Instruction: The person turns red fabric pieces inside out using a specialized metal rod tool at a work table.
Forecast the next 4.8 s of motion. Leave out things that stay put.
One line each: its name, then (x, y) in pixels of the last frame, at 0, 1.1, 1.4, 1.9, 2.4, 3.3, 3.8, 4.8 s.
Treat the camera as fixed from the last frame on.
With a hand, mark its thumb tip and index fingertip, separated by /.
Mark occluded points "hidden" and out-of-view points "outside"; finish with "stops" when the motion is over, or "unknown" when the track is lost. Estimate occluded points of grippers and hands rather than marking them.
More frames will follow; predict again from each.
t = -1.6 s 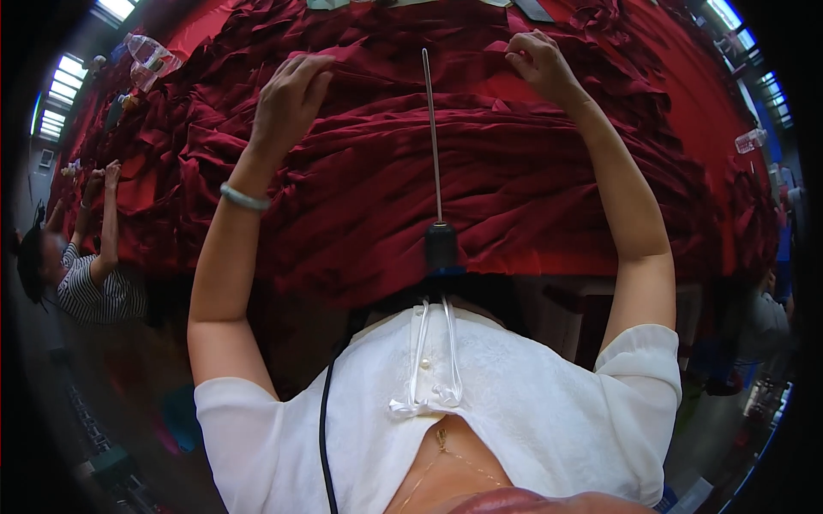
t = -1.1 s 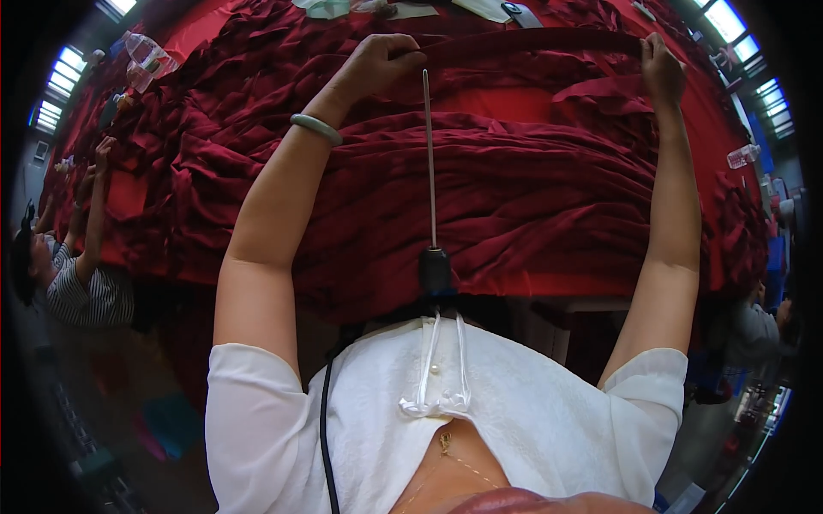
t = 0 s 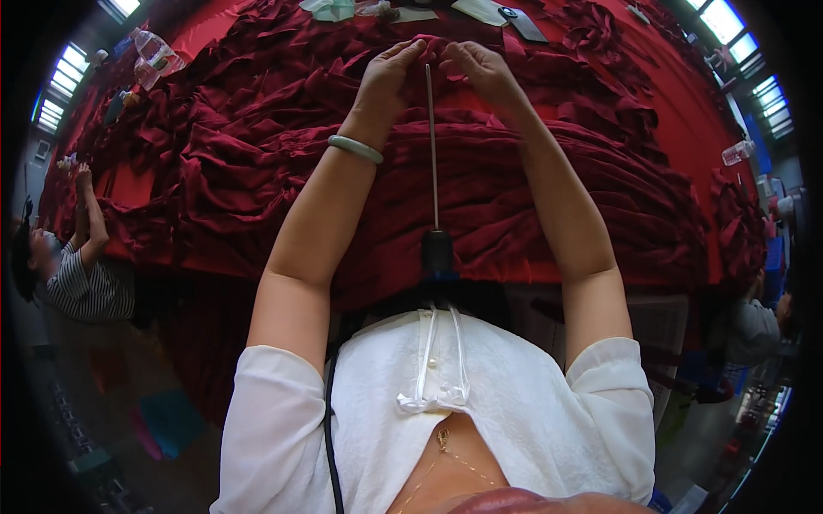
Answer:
dark red fabric strip: (431, 54) (438, 70) (434, 68) (433, 70) (420, 70) (419, 89) (422, 107) (425, 115)
left hand: (421, 45)/(426, 40) (434, 85)/(441, 85) (432, 76)/(429, 78) (420, 72)/(416, 74) (423, 69)/(424, 85) (417, 83)/(420, 88) (400, 67)/(421, 83) (423, 137)/(417, 102)
right hand: (450, 47)/(451, 49) (445, 84)/(446, 82) (440, 72)/(449, 71) (438, 79)/(442, 79) (429, 57)/(433, 79) (428, 108)/(440, 124) (417, 145)/(423, 153) (412, 75)/(423, 80)

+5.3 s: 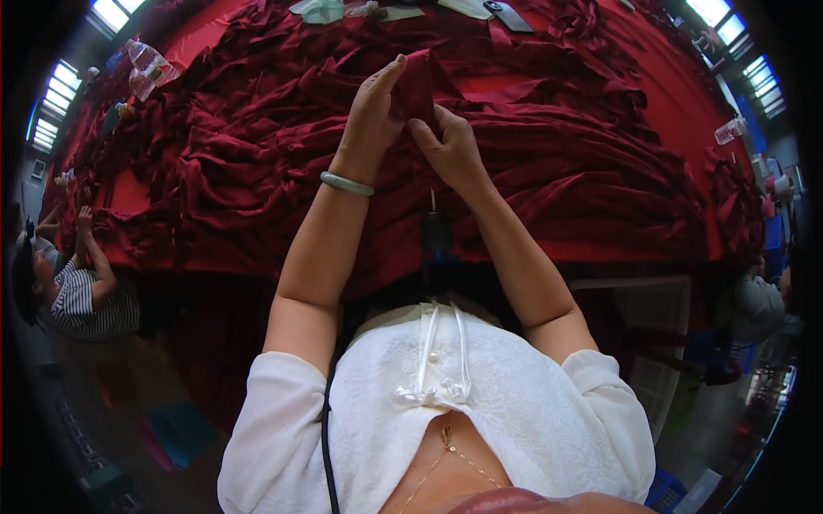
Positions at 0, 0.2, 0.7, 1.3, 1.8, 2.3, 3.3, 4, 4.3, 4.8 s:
left hand: (400, 60)/(410, 58) (403, 62)/(405, 51) (408, 96)/(404, 65) (401, 55)/(406, 45) (401, 66)/(398, 46) (408, 90)/(391, 58) (418, 122)/(401, 81) (415, 124)/(408, 91) (411, 117)/(410, 93) (405, 85)/(406, 85)
right hand: (414, 122)/(410, 114) (414, 121)/(410, 116) (417, 134)/(418, 132) (413, 115)/(410, 113) (415, 121)/(409, 118) (418, 125)/(416, 128) (474, 22)/(412, 26) (459, 32)/(415, 43) (438, 88)/(429, 103) (422, 150)/(435, 157)

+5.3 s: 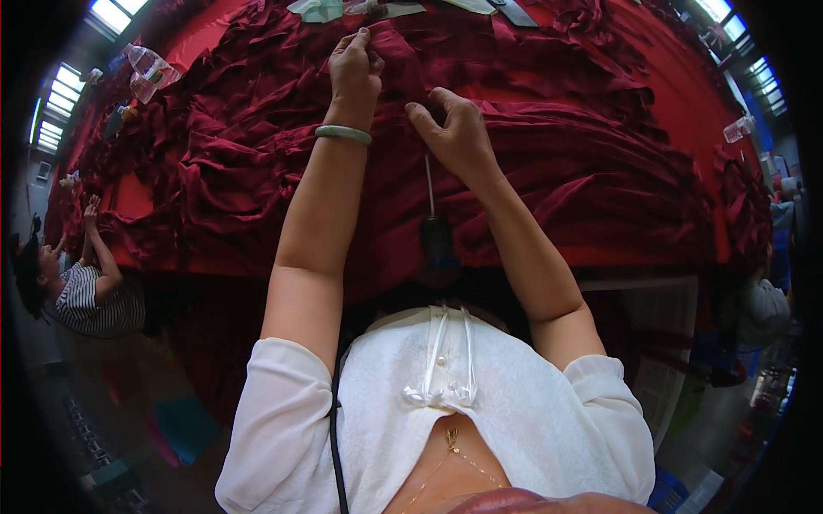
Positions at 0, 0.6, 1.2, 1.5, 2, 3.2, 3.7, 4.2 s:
dark red fabric strip: (400, 75) (409, 78) (414, 98) (411, 87) (406, 85) (417, 132) (415, 113) (419, 110)
left hand: (367, 28)/(367, 31) (394, 48)/(392, 55) (397, 66)/(400, 71) (395, 54)/(400, 58) (386, 44)/(390, 49) (403, 149)/(400, 160) (395, 62)/(402, 69) (407, 68)/(411, 74)
right hand: (413, 106)/(427, 113) (415, 106)/(427, 114) (422, 140)/(422, 147) (415, 108)/(431, 109) (406, 68)/(419, 85) (424, 176)/(429, 178) (411, 77)/(421, 96) (423, 92)/(438, 115)

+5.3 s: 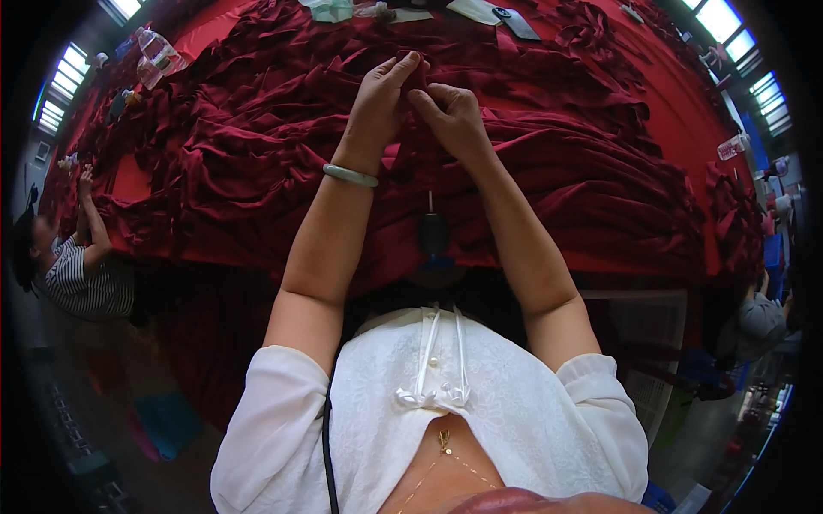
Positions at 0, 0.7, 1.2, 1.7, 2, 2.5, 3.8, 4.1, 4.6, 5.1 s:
dark red fabric strip: (419, 109) (419, 108) (421, 111) (421, 111) (422, 112) (423, 112) (443, 71) (488, 73) (547, 81) (447, 81)
left hand: (407, 53)/(415, 57) (402, 65)/(406, 69) (411, 67)/(414, 70) (407, 69)/(410, 68) (411, 64)/(414, 66) (408, 64)/(416, 66) (423, 24)/(438, 27) (414, 29)/(417, 43) (415, 83)/(410, 86) (433, 90)/(429, 90)
right hand: (412, 95)/(420, 111) (434, 96)/(433, 120) (422, 88)/(435, 108) (422, 84)/(436, 108) (423, 80)/(438, 103) (415, 56)/(427, 77) outside outside (688, 102)/(687, 109) (473, 63)/(474, 58)

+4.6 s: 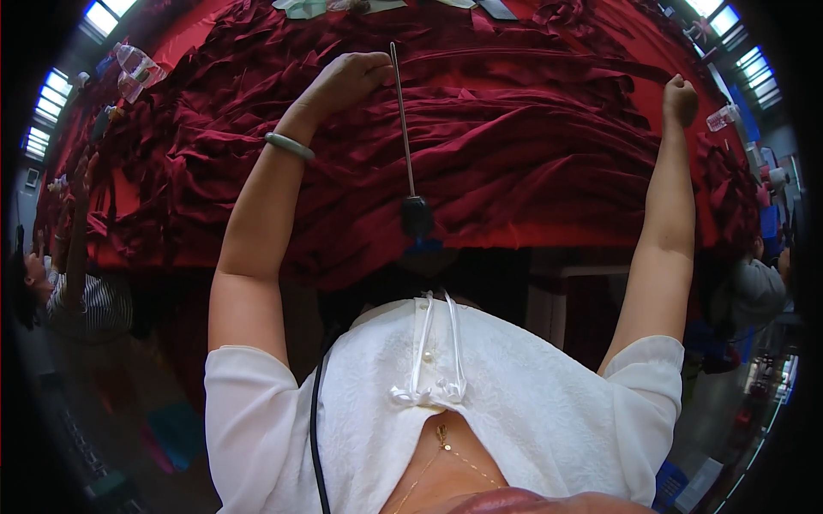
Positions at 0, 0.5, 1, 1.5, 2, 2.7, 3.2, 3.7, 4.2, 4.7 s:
dark red fabric strip: (527, 59) (424, 65) (511, 56) (418, 26) (391, 34) (400, 44) (401, 78) (404, 77) (394, 42) (400, 53)
left hand: (392, 69)/(387, 73) (410, 75)/(407, 76) (398, 65)/(399, 67) (408, 46)/(415, 46) (377, 18)/(389, 13) (373, 26)/(377, 26) (398, 71)/(404, 72) (401, 76)/(403, 75) (386, 47)/(381, 48) (373, 57)/(394, 67)
right hand: (674, 74)/(674, 82) (449, 44)/(451, 40) (638, 36)/(649, 36) outside (408, 40)/(410, 48) (411, 59)/(411, 65) (411, 74)/(405, 74) (412, 75)/(419, 70) (402, 42)/(409, 44) (417, 46)/(434, 59)

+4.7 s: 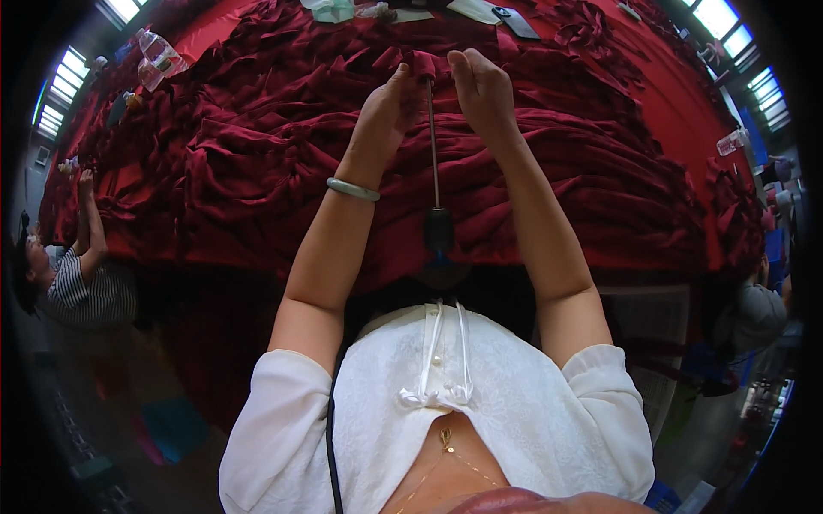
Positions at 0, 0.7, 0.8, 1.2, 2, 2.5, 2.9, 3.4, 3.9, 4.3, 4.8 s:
dark red fabric strip: (426, 67) (418, 41) (424, 37) (433, 105) (426, 101) (416, 99) (432, 115) (427, 105) (417, 103) (424, 106) (420, 88)
left hand: (399, 69)/(418, 80) (422, 31)/(422, 24) (424, 32)/(425, 27) (424, 97)/(432, 108) (418, 78)/(434, 83) (380, 91)/(400, 98) (432, 137)/(445, 142) (402, 79)/(407, 83) (406, 129)/(413, 140) (420, 121)/(434, 129) (403, 63)/(416, 71)
right hand: (443, 61)/(458, 75) (426, 56)/(433, 81) (421, 51)/(426, 74) (439, 93)/(449, 108) (431, 137)/(438, 128) (413, 126)/(413, 127) (417, 24)/(426, 57) (420, 131)/(435, 140) (408, 74)/(420, 72) (444, 54)/(433, 71) (410, 99)/(434, 74)

